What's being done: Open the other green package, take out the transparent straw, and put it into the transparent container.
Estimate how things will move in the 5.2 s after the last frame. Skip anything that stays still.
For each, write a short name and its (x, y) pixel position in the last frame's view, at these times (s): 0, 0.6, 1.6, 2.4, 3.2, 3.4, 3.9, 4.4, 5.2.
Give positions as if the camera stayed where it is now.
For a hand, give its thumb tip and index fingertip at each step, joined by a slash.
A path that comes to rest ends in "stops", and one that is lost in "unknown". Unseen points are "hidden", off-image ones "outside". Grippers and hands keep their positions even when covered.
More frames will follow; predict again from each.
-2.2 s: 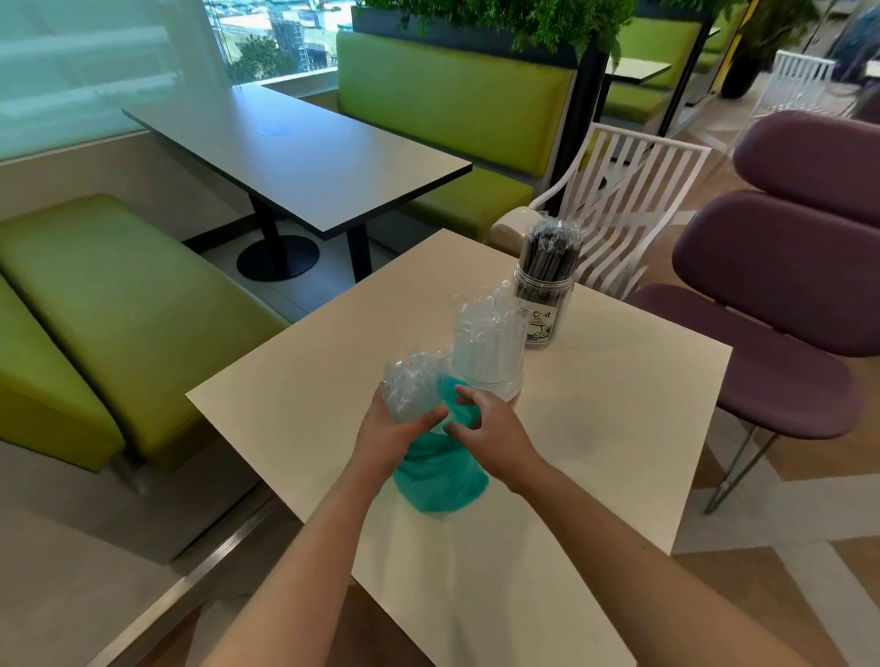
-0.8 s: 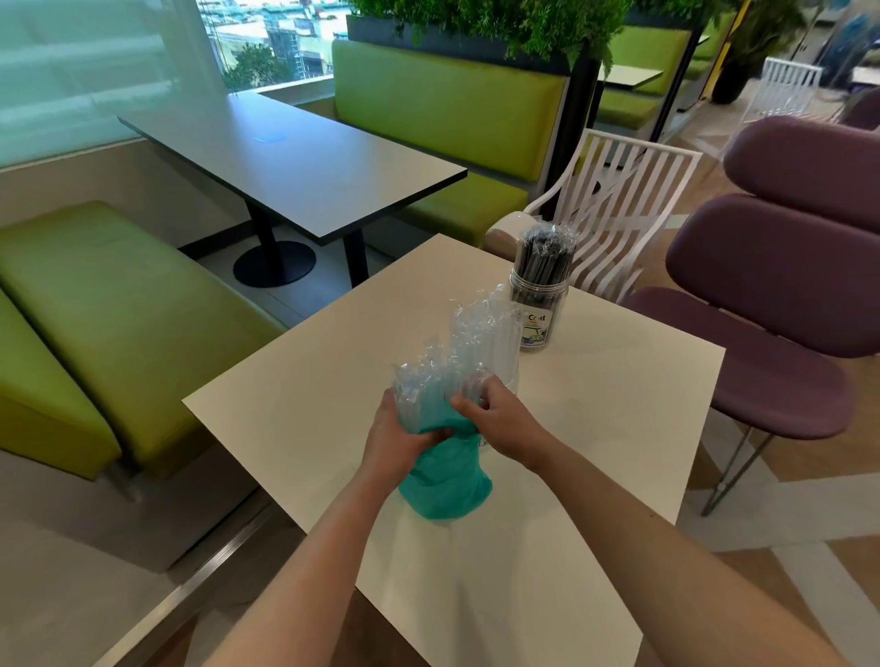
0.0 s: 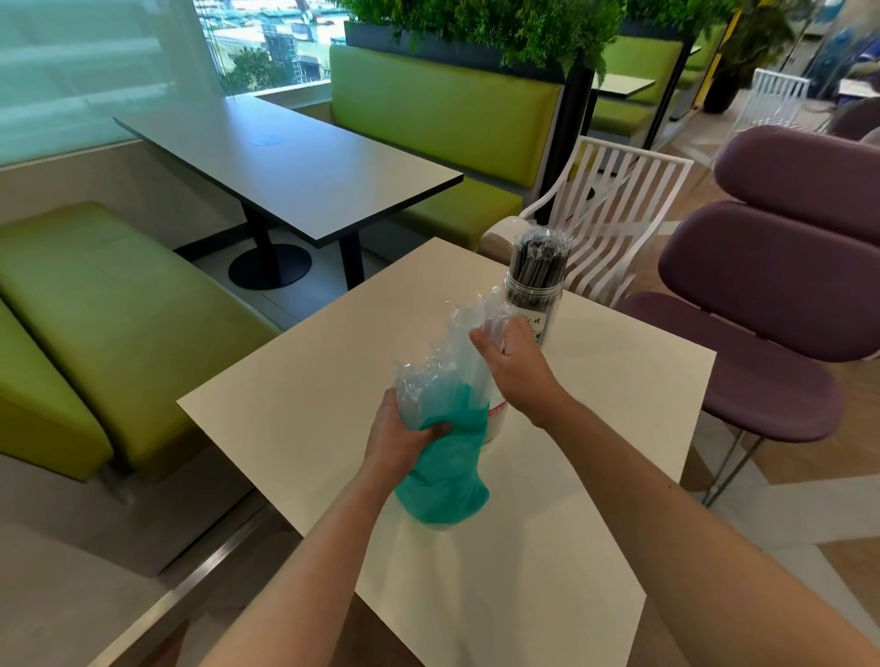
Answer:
green plastic bag: (445, 465) (441, 465) (440, 460) (439, 462) (441, 487) (442, 491) (442, 479) (444, 476) (440, 461)
bunch of clear wrapped straws: (487, 355) (494, 332) (499, 341) hidden hidden hidden hidden hidden hidden
bunch of clear wrapped straws: hidden hidden hidden hidden (462, 396) (463, 398) (473, 390) (485, 349) (473, 336)
left hand: (456, 423)/(413, 380) (447, 416)/(413, 380) (439, 416)/(405, 384) (436, 417)/(409, 388) (455, 428)/(424, 396) (459, 424)/(422, 398) (449, 416)/(419, 399) (455, 418)/(421, 390) (451, 393)/(421, 379)
right hand: (474, 325)/(481, 331) (482, 303)/(484, 308) (491, 322)/(500, 287) (483, 376)/(488, 366) (450, 398)/(450, 389) (449, 405)/(448, 392) (460, 390)/(463, 378) (485, 312)/(481, 306) (465, 300)/(472, 291)

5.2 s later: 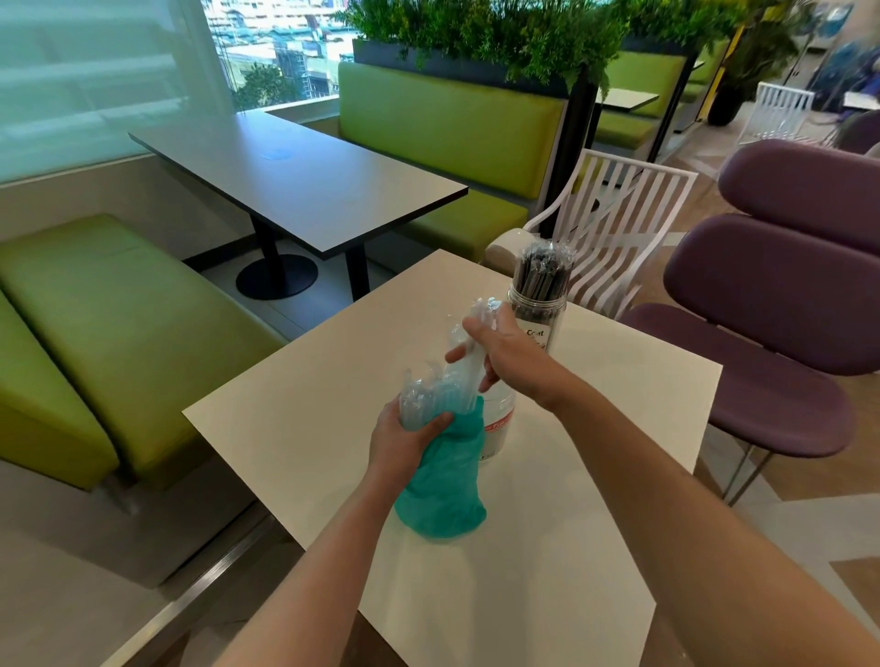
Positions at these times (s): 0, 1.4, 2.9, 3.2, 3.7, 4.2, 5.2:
green plastic bag: (443, 476) (443, 471) (435, 468) (435, 469) (440, 479) (442, 495) (446, 493)
left hand: (454, 407)/(425, 392) (446, 412)/(417, 398) (430, 403)/(402, 394) (430, 405)/(403, 395) (440, 422)/(417, 408) (466, 442)/(423, 413) (454, 424)/(438, 413)
right hand: (468, 315)/(475, 305) (486, 346)/(488, 321) (459, 337)/(471, 313) (458, 352)/(471, 325) (446, 408)/(467, 378) (449, 413)/(448, 405) (457, 394)/(457, 392)

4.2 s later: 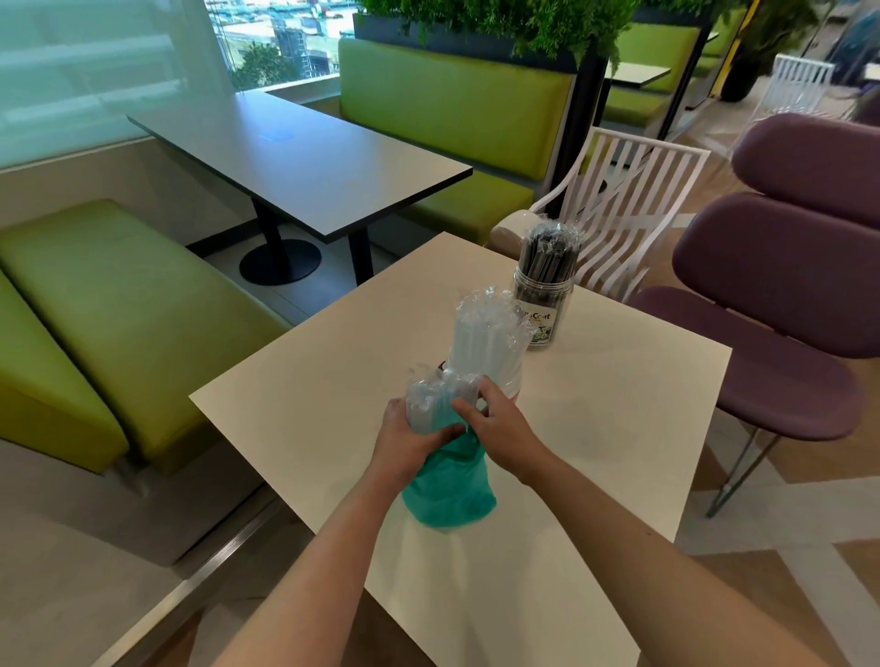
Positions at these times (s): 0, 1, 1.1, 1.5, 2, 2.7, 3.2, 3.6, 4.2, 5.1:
green plastic bag: (448, 477) (452, 475) (450, 472) (438, 460) (433, 470) (432, 468) (435, 468) (438, 468) (441, 464) (453, 486)
bunch of clear wrapped straws: (467, 391) (476, 378) (477, 374) (505, 308) (504, 324) (496, 338) hidden hidden hidden hidden
left hand: (472, 425)/(428, 397) (460, 408)/(444, 397) (457, 406)/(444, 394) (440, 388)/(422, 385) (436, 390)/(418, 387) (433, 390)/(415, 387) (437, 392)/(417, 388) stops
right hand: (455, 396)/(453, 388) (463, 377)/(463, 375) (464, 370)/(464, 369) (510, 258)/(509, 260) (492, 293)/(505, 290) (474, 317)/(498, 303) (500, 329)/(499, 316) (478, 341)/(482, 323) (482, 361)/(482, 350) (443, 411)/(452, 402)

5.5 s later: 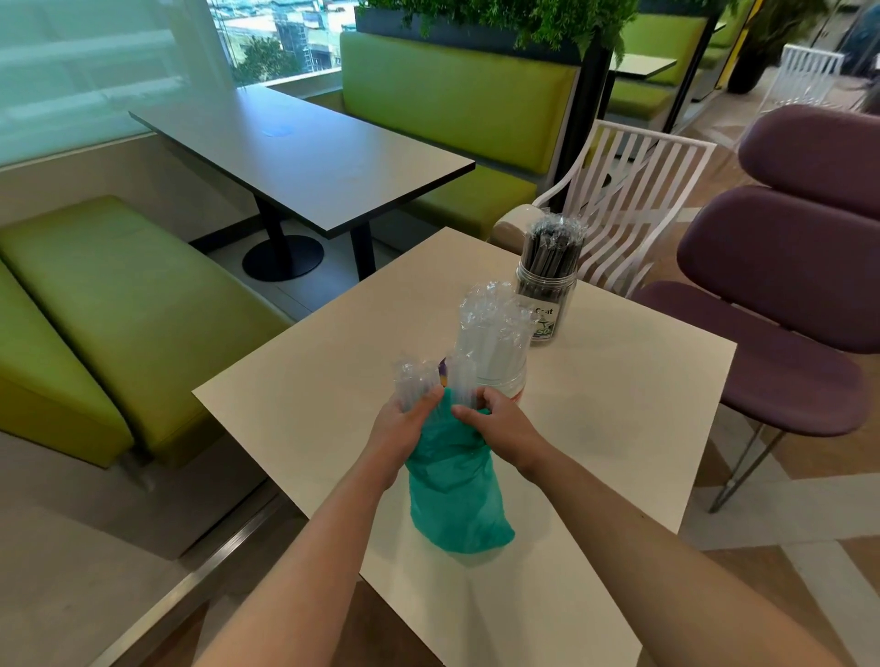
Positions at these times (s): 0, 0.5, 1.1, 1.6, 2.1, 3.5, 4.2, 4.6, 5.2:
green plastic bag: (457, 481) (450, 473) (447, 470) (446, 469) (457, 460) (462, 464) (460, 465) (459, 463) (456, 495)
bunch of clear wrapped straws: (465, 381) (486, 365) (493, 295) (487, 293) (502, 290) (490, 329) hidden hidden hidden
left hand: (441, 384)/(441, 388) (451, 381)/(437, 381) (448, 379)/(435, 380) (447, 378)/(433, 381) (476, 361)/(449, 360) (479, 364)/(453, 356) (480, 361)/(453, 354) (480, 362)/(451, 351) (466, 382)/(448, 386)
right hand: (452, 403)/(458, 398) (473, 359)/(474, 354) (481, 280)/(485, 266) (474, 283)/(472, 269) (491, 273)/(486, 267) (467, 345)/(467, 292) (484, 348)/(468, 295) (487, 320)/(487, 294) (443, 421)/(458, 401)

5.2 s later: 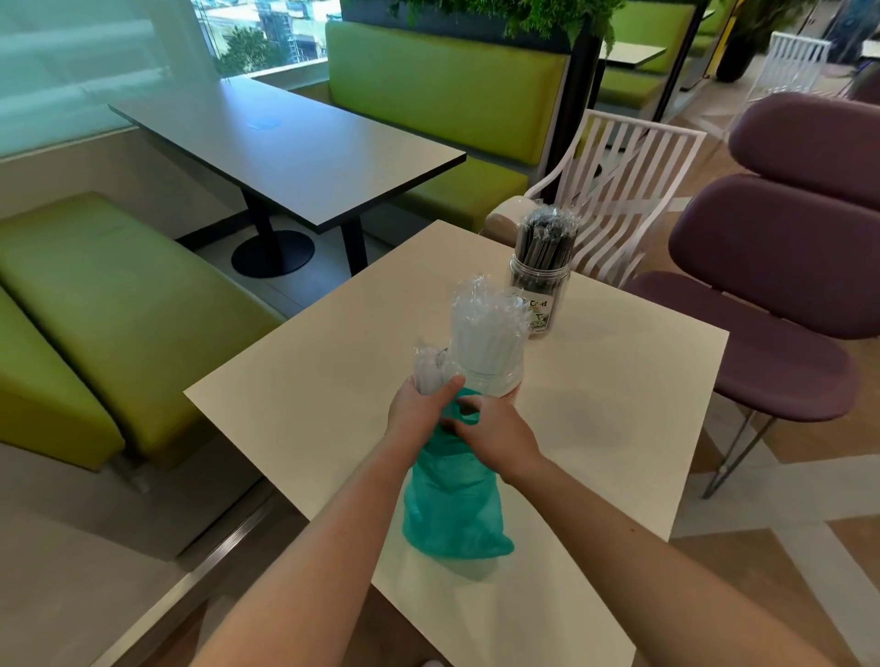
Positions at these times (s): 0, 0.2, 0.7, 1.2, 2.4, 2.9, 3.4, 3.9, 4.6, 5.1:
green plastic bag: (454, 490) (455, 492) (464, 485) (477, 479) (454, 462) stops
bunch of clear wrapped straws: hidden hidden (468, 384) (487, 375) (539, 270) (494, 320) hidden hidden hidden hidden
left hand: (462, 376)/(444, 381) (464, 379)/(456, 385) (457, 385)/(460, 389) (472, 376)/(470, 379) (470, 358)/(444, 343) stops
right hand: (440, 416)/(455, 396) (442, 414)/(458, 398) (451, 396)/(459, 395) (465, 395)/(470, 382) (535, 237)/(561, 220) (469, 325)/(497, 297) (474, 352)/(481, 300) (467, 327)/(472, 297) (477, 352)/(499, 278) (495, 348)/(503, 287)

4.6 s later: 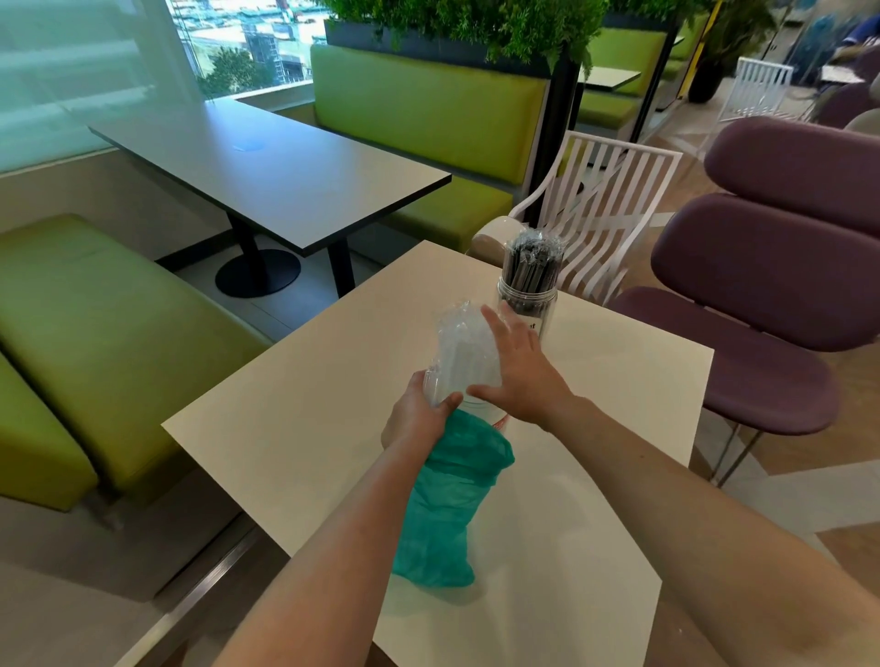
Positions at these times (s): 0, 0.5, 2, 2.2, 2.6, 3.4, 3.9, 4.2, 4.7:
green plastic bag: (445, 498) (444, 499) (451, 534) (453, 547) (456, 539) (455, 511) (453, 500) (444, 499) (444, 495)
bunch of clear wrapped straws: (437, 385) (437, 383) (436, 406) (439, 411) (470, 421) (503, 403) (525, 323) (524, 302) (501, 344)
left hand: (460, 386)/(430, 373) (458, 388)/(428, 373) (471, 420)/(462, 417) (470, 423)/(468, 425) (458, 434)/(472, 433) (461, 413)/(460, 415) (472, 394)/(433, 363) stops
right hand: (466, 381)/(487, 306) (485, 376)/(491, 314) (442, 450)/(450, 432) (443, 455)/(446, 439) (457, 448)/(462, 440) (471, 418)/(475, 413) (515, 300)/(524, 285) (515, 274)/(531, 250) (479, 352)/(493, 335)

